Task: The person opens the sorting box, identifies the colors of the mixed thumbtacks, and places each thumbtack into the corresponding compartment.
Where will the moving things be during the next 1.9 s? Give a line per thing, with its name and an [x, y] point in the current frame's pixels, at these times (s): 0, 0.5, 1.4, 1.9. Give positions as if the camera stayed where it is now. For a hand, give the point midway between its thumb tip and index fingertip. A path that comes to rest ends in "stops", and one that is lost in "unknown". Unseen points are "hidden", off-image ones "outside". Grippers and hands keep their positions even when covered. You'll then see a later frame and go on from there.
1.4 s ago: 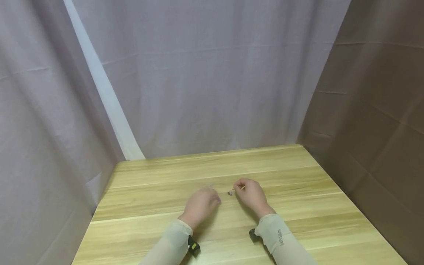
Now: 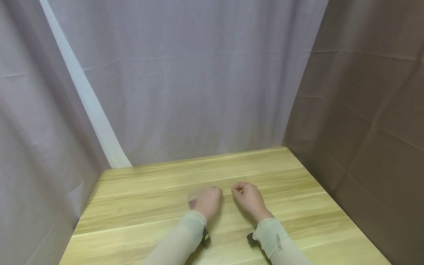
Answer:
left hand: [225, 200] [224, 198] [223, 198] [215, 204]

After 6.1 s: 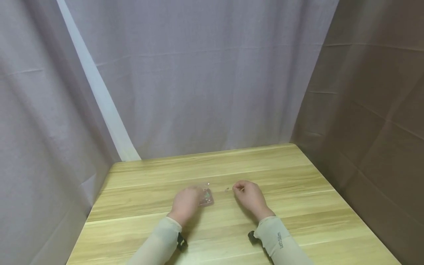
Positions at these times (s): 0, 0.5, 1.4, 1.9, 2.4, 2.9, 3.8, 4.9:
left hand: [211, 197] [220, 193] [236, 189] [235, 189] [233, 193] [218, 198] [220, 199] [216, 196]

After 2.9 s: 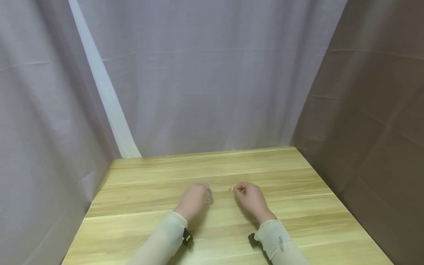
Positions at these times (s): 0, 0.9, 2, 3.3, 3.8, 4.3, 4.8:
left hand: [217, 198] [219, 199] [215, 196] [214, 193] [204, 193] [204, 191] [205, 190]

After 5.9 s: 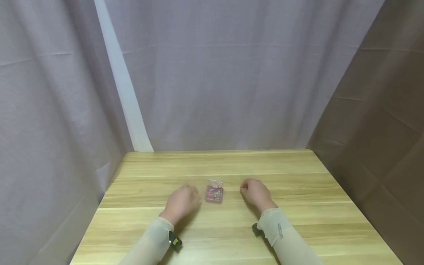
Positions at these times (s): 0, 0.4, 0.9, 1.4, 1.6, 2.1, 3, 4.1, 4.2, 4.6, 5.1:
left hand: [206, 195] [205, 198] [205, 199] [204, 198] [203, 199] [204, 200] [215, 178] [217, 182] [217, 183] [219, 188] [219, 192]
right hand: [248, 189] [248, 190] [233, 193] [218, 195] [217, 195] [218, 194] [233, 185] [230, 185] [231, 186] [231, 191] [232, 197]

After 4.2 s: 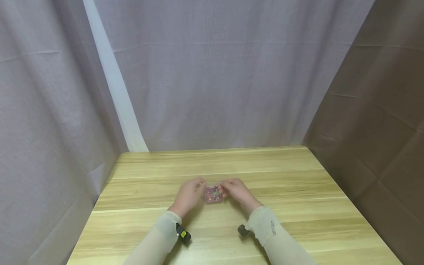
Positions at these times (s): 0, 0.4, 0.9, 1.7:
left hand: [213, 182] [215, 187] [215, 192] [215, 197]
right hand: [227, 185] [228, 190] [228, 196] [228, 200]

